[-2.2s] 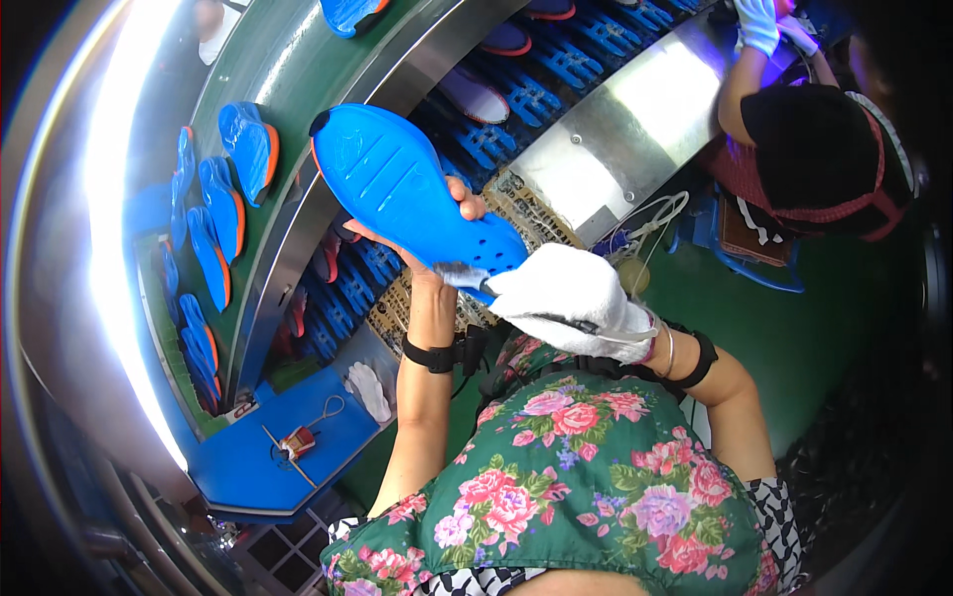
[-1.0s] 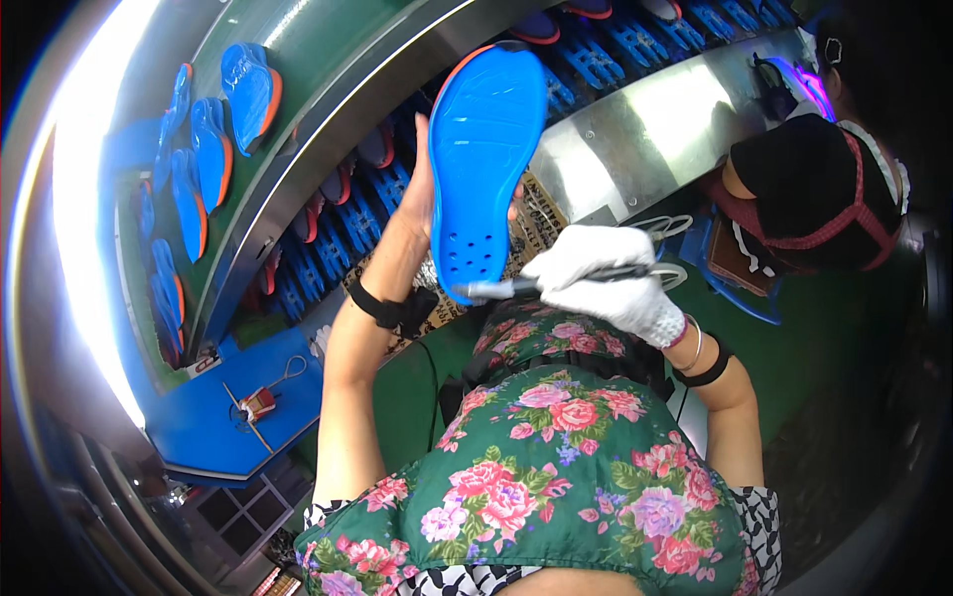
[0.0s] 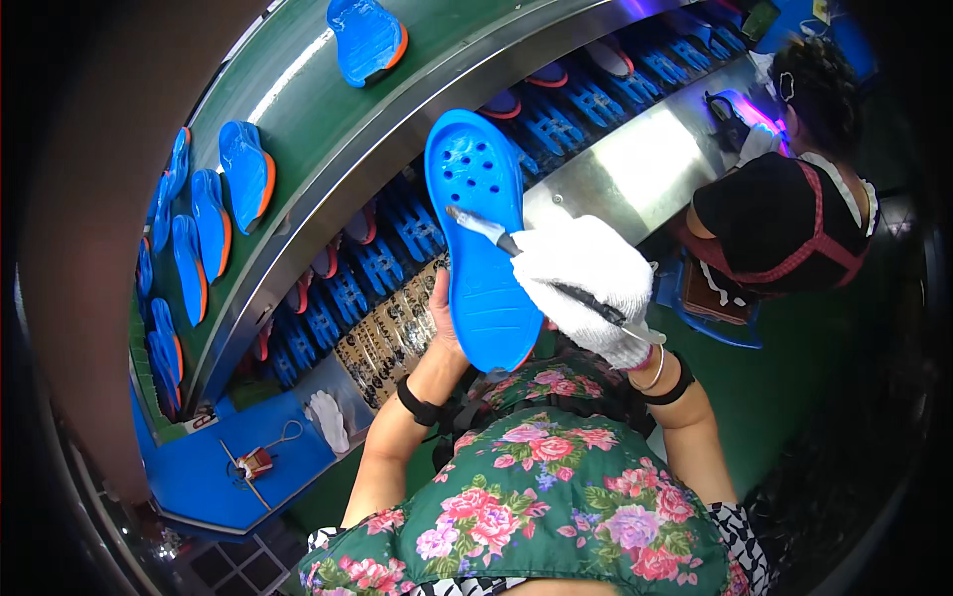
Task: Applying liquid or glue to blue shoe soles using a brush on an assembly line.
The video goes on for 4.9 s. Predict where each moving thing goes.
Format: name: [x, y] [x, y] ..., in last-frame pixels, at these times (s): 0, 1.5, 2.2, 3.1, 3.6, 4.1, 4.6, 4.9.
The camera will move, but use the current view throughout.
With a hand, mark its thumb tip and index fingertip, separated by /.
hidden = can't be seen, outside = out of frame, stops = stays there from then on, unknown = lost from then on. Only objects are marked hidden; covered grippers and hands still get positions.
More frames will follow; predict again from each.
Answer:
blue shoe sole: [482, 246] [456, 189] [483, 197] [542, 184] [569, 185] [551, 172] [552, 176] [535, 128]
glue brush with hose: [518, 250] [512, 273] [530, 332] [550, 322] [560, 292] [573, 282] [605, 209] [676, 229]
left hand: [420, 269]/[493, 246] [415, 222]/[503, 186] [424, 217]/[518, 187] [464, 186]/[551, 184] [494, 189]/[552, 189] [483, 172]/[553, 181] [486, 175]/[558, 178] [442, 147]/[544, 125]
right hand: [534, 280]/[527, 260] [522, 303]/[510, 287] [538, 342]/[533, 332] [564, 337]/[560, 326] [573, 329]/[571, 315] [585, 298]/[587, 289] [604, 232]/[597, 219] [678, 245]/[684, 236]

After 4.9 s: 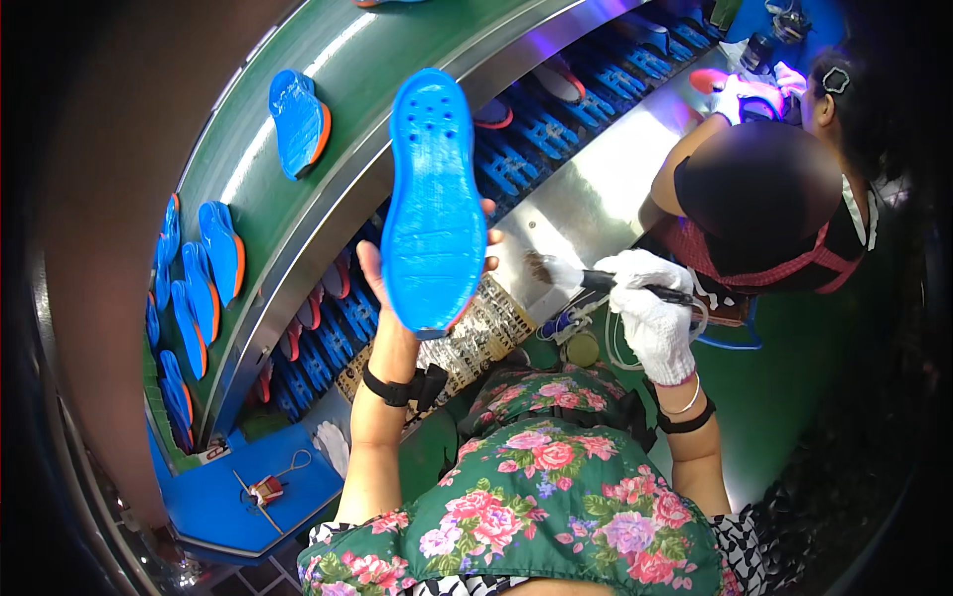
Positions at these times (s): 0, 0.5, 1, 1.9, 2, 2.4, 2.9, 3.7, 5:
blue shoe sole: [433, 206] [399, 54] [367, 51] stops
blue shoe sole: hidden outside outside outside [430, 20] [421, 260] [464, 289] [447, 287] [441, 281]
glue brush with hose: [603, 282] [590, 277] [585, 264] [574, 276] [575, 272] [574, 254] [476, 279] [452, 305] [506, 322]
left hand: [355, 237]/[462, 185] [361, 95]/[413, 62] [431, 3]/[440, 8] [393, 19]/[391, 13] [397, 82]/[388, 51] [412, 278]/[443, 234] [383, 286]/[449, 241] [391, 302]/[447, 256] [364, 288]/[477, 257]
right hand: [606, 299]/[611, 290] [588, 284]/[587, 277] [588, 271]/[583, 261] [585, 280]/[576, 268] [582, 279]/[574, 268] [582, 262]/[581, 252] [494, 294]/[491, 282] [470, 337]/[451, 324] [520, 355]/[508, 345]

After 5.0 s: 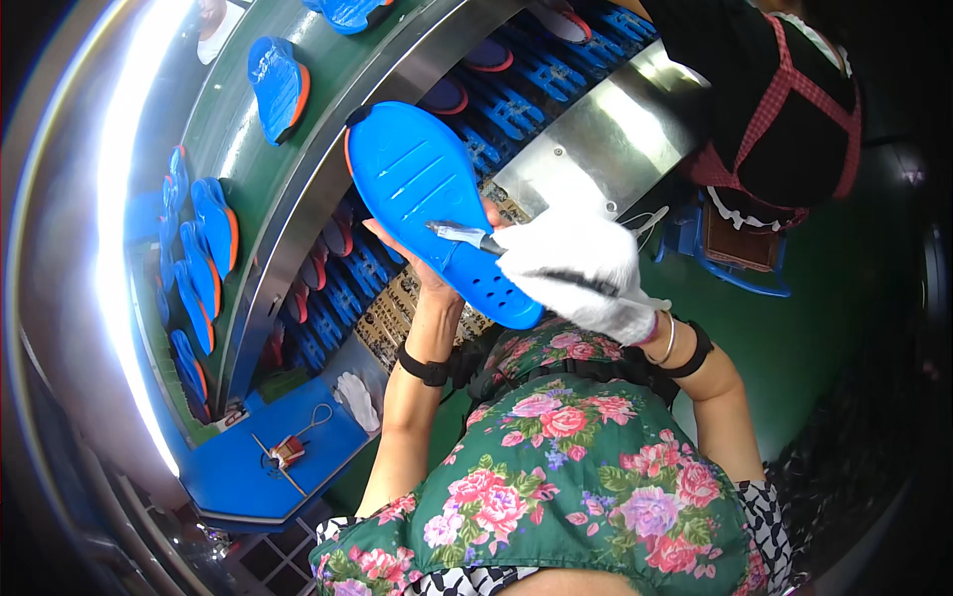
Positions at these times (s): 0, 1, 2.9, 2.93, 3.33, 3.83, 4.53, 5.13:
blue shoe sole: [435, 213] [425, 180] [511, 168] [510, 165] [525, 178] [509, 172] [467, 121] [457, 106]
glue brush with hose: [503, 247] [521, 282] [562, 184] [560, 182] [551, 108] [547, 114] [535, 133] [530, 194]
left hand: [356, 230]/[473, 185] [344, 198]/[442, 144] [444, 197]/[524, 170] [452, 194]/[528, 167] [487, 196]/[541, 175] [471, 196]/[525, 172] [431, 144]/[515, 106] [408, 131]/[505, 92]
right hand: [522, 286]/[506, 272] [534, 295]/[535, 289] [576, 209]/[570, 191] [576, 205]/[572, 188] [572, 159]/[547, 124] [570, 163]/[559, 136] [548, 180]/[537, 155] [549, 213]/[538, 193]

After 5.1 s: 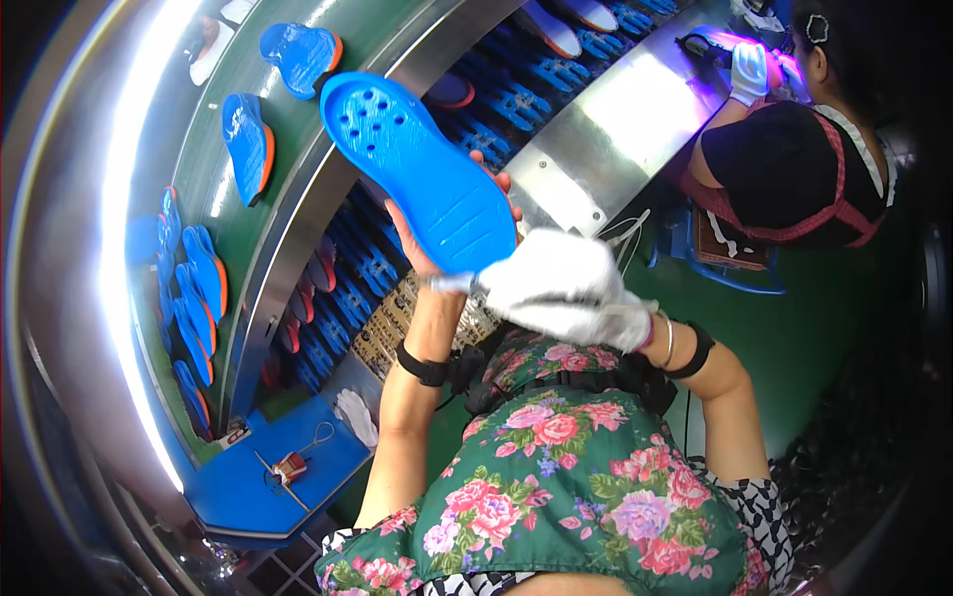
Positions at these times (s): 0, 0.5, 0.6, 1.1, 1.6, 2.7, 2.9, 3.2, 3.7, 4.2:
blue shoe sole: [423, 176] [445, 170] [448, 170] [489, 176] [530, 179] [531, 189] [497, 174] [436, 97] [359, 11] [372, 18]
glue brush with hose: [491, 285] [507, 295] [511, 322] [521, 303] [529, 300] [592, 112] [550, 276] [647, 202] [607, 224] [599, 215]
left hand: [376, 203]/[474, 151] [385, 196]/[486, 159] [388, 194]/[489, 160] [412, 183]/[513, 168] [453, 176]/[529, 180] [471, 186]/[556, 185] [445, 178]/[530, 166] [338, 154]/[462, 75] [362, 50]/[385, 23] [382, 57]/[404, 47]
right hand: [510, 300]/[498, 287] [523, 322]/[505, 315] [526, 336]/[511, 329] [538, 321]/[532, 314] [547, 330]/[538, 323] [593, 161]/[575, 139] [567, 298]/[555, 286] [654, 222]/[658, 216] [615, 232]/[614, 225] [604, 226]/[598, 211]

